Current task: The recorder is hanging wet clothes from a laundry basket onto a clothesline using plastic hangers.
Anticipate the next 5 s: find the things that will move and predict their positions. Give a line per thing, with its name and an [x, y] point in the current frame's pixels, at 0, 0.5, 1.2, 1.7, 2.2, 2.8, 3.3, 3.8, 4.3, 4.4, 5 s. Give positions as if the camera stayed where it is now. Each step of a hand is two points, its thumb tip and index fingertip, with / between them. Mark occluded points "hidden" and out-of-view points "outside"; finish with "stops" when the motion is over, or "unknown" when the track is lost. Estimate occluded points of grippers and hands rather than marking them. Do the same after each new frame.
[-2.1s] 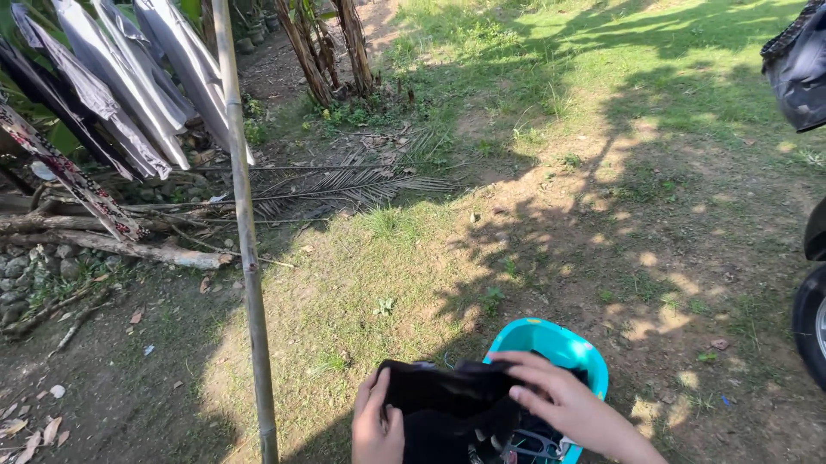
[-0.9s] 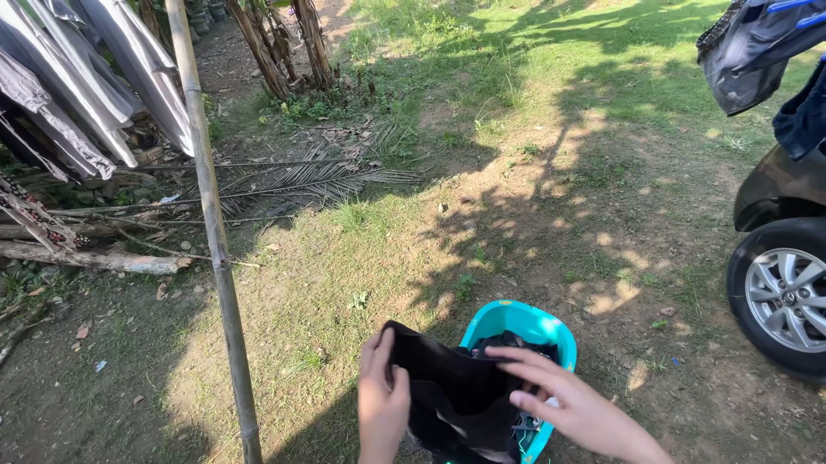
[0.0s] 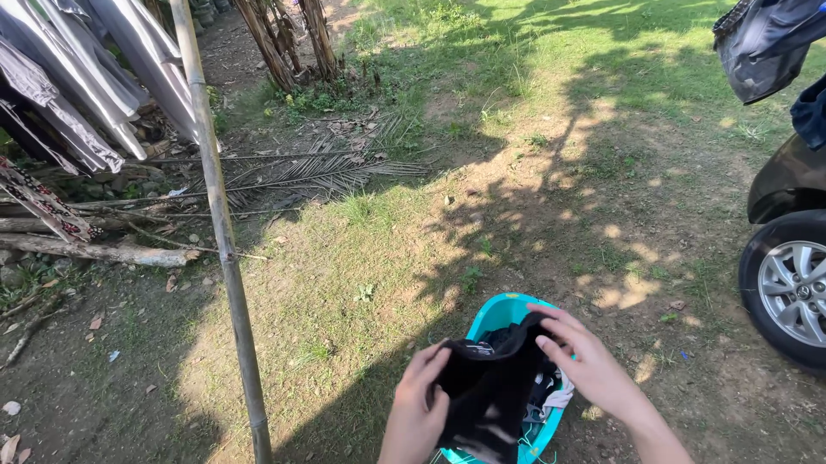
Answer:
black T-shirt: [493, 393] [475, 393] [496, 390] [482, 398] [462, 399] [488, 394] [464, 390] [462, 394] [496, 388] [489, 392] [474, 398]
left hand: [431, 391]/[439, 348] [417, 377]/[416, 337] [439, 390]/[449, 346] [428, 384]/[431, 344] [405, 373]/[407, 337] [422, 388]/[429, 344] [399, 374]/[402, 336] [404, 373]/[405, 334] [435, 386]/[448, 344] [428, 381]/[436, 340] [412, 376]/[414, 337]
right hand: [537, 345]/[529, 331] [535, 360]/[518, 338] [536, 342]/[526, 320] [537, 365]/[523, 342] [529, 390]/[509, 372] [541, 350]/[528, 334] [529, 369]/[511, 350] [526, 375]/[505, 351] [548, 340]/[537, 324] [543, 350]/[530, 334] [540, 369]/[520, 353]

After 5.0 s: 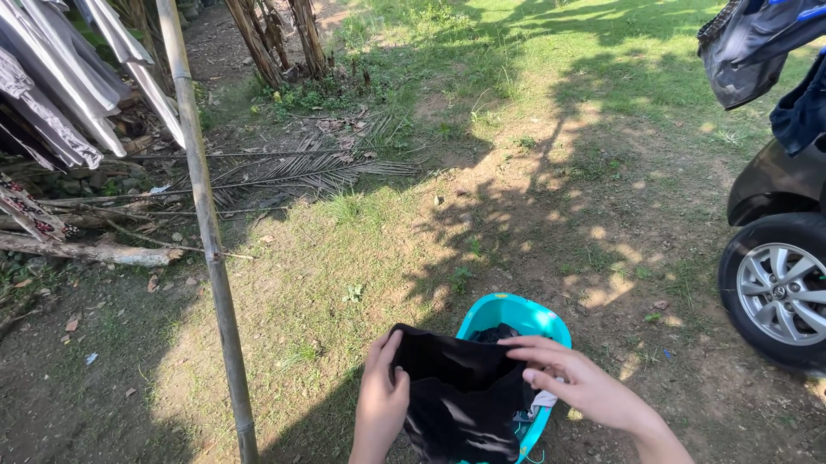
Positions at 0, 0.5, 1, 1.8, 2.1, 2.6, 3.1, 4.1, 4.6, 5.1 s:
black T-shirt: [462, 397] [468, 391] [480, 385] [473, 400] [469, 401] [452, 405] [443, 386] [456, 385] [490, 382] [475, 397]
left hand: [401, 376]/[402, 336] [400, 373]/[405, 335] [399, 376]/[417, 357] [422, 369]/[422, 356] [427, 364]/[430, 348] [418, 364]/[421, 350] [358, 363]/[371, 340] [389, 382]/[403, 344] [422, 383]/[436, 359] [411, 372]/[416, 342]
right hand: [528, 367]/[509, 352] [542, 342]/[522, 328] [556, 332]/[534, 320] [546, 359]/[519, 341] [522, 361]/[506, 353] [518, 410]/[485, 402] [519, 376]/[486, 357] [532, 363]/[505, 354] [551, 342]/[530, 330] [540, 360]/[516, 348]

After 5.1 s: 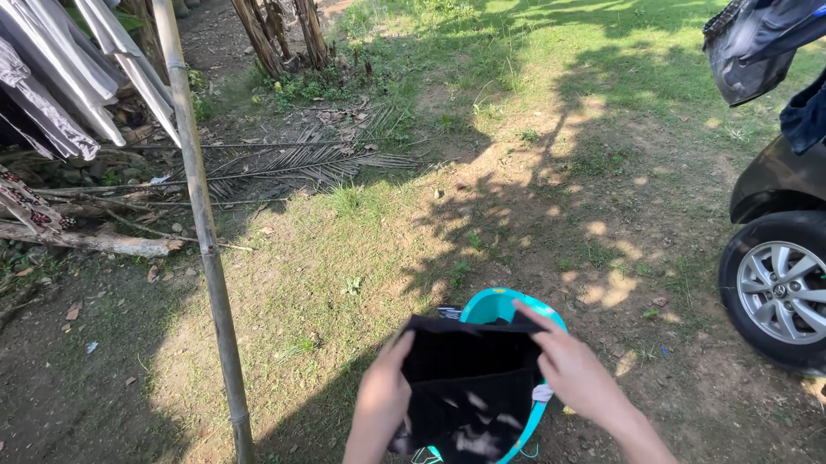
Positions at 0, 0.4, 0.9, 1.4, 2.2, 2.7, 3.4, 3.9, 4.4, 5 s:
black T-shirt: [470, 389] [477, 378] [455, 374] [475, 380] [488, 373] [488, 381] [473, 388] [460, 379] [455, 377] [493, 396]
left hand: [406, 364]/[411, 334] [411, 368]/[416, 332] [393, 349]/[393, 316] [411, 354]/[417, 317] [441, 368]/[447, 333] [423, 371]/[431, 335] [426, 360]/[434, 322] [374, 355]/[387, 326] [381, 358]/[392, 324] [412, 383]/[421, 346]
right hand: [535, 353]/[512, 341] [546, 346]/[524, 336] [532, 359]/[501, 343] [547, 343]/[516, 329] [551, 348]/[521, 327] [555, 343]/[538, 342] [522, 353]/[511, 356] [546, 361]/[509, 347] [545, 383]/[505, 357] [571, 358]/[539, 346]

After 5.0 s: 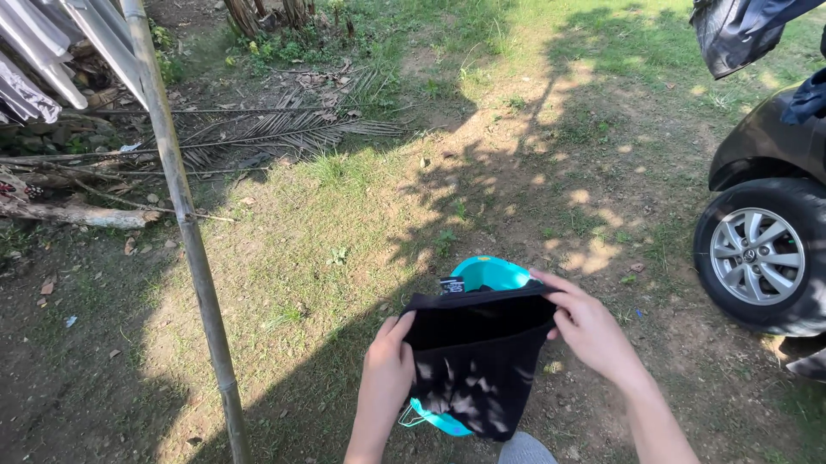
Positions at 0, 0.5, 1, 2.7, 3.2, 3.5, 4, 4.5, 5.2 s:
black T-shirt: [480, 358] [434, 354] [401, 363] hidden [409, 428] [412, 401] [419, 345] [428, 330] [436, 307]
black plastic hanger: hidden hidden [467, 324] [444, 317] [464, 288] [476, 287] [505, 273] [535, 231] [553, 244]
green wire hanger: hidden hidden hidden [465, 379] [450, 339] [450, 339] [467, 326] [488, 269] [476, 259]
left hand: [401, 348]/[410, 312] [387, 368]/[386, 333] [379, 372]/[380, 348] unknown
right hand: [556, 322]/[525, 310] [508, 369]/[483, 342] [540, 433]/[526, 421] [474, 364]/[472, 363] [488, 353]/[487, 349] [491, 352]/[491, 342] [486, 337]/[488, 334] [511, 297]/[511, 291] [506, 283]/[506, 280]

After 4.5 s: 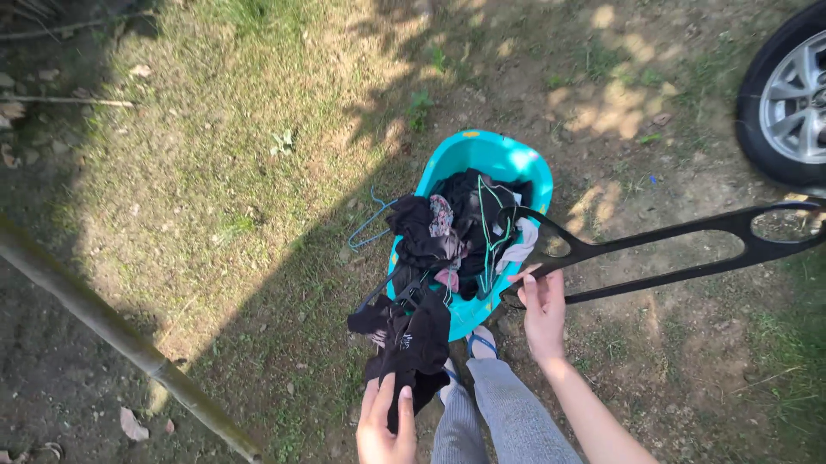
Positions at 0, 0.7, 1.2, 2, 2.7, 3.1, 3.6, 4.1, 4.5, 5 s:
black T-shirt: [410, 345] [414, 384] [433, 378] [318, 363] [355, 438] [263, 397] [23, 367] outside [52, 288] [84, 99]
black plastic hanger: [594, 264] [640, 334] [613, 287] [524, 395] [406, 269] [290, 270] [11, 185] outside outside outside
green wire hanger: [492, 235] [475, 259] [535, 320] [673, 459] hidden hidden hidden hidden hidden hidden
left hand: [408, 398]/[396, 381] [417, 370]/[393, 358] [403, 369]/[392, 350] [251, 315]/[254, 291] [281, 391]/[280, 356] [119, 331]/[74, 334] outside outside outside outside
right hand: [526, 280]/[527, 272] [524, 296]/[524, 286] [529, 270]/[528, 257] [620, 324]/[592, 300] [494, 237]/[474, 221] [430, 215]/[406, 187] [176, 273]/[140, 235] [135, 301]/[139, 275] [258, 141]/[254, 124] outside

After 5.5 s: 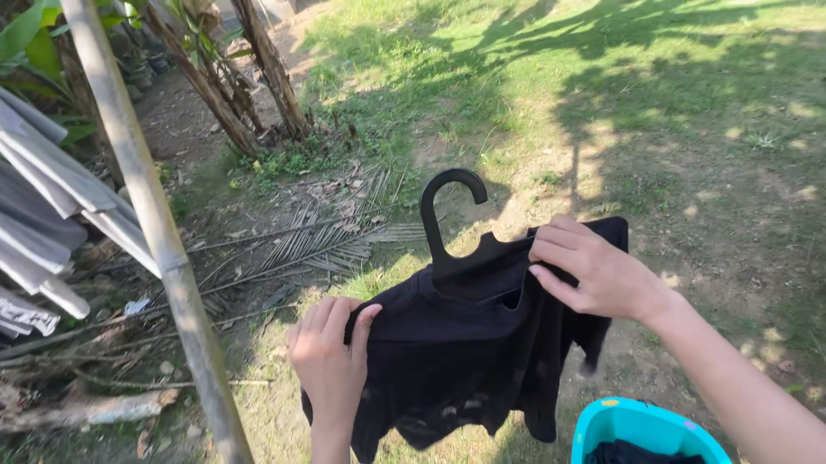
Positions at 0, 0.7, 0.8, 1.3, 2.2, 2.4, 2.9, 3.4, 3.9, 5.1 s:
black T-shirt: [458, 348] [423, 219] [426, 218] [369, 174] [361, 91] [353, 71] [318, 74] [320, 102] [329, 109] [333, 83]
black plastic hanger: [458, 264] [389, 127] [395, 132] [329, 74] outside outside outside outside hidden hidden
left hand: [376, 309]/[360, 313] [257, 206]/[281, 222] [274, 197]/[301, 191] [319, 124]/[334, 108] outside outside outside outside outside [438, 294]/[452, 309]
right hand: [539, 269]/[540, 263] [448, 94]/[450, 88] [430, 88]/[428, 83] [362, 48]/[343, 13] outside outside outside outside outside [439, 290]/[442, 281]

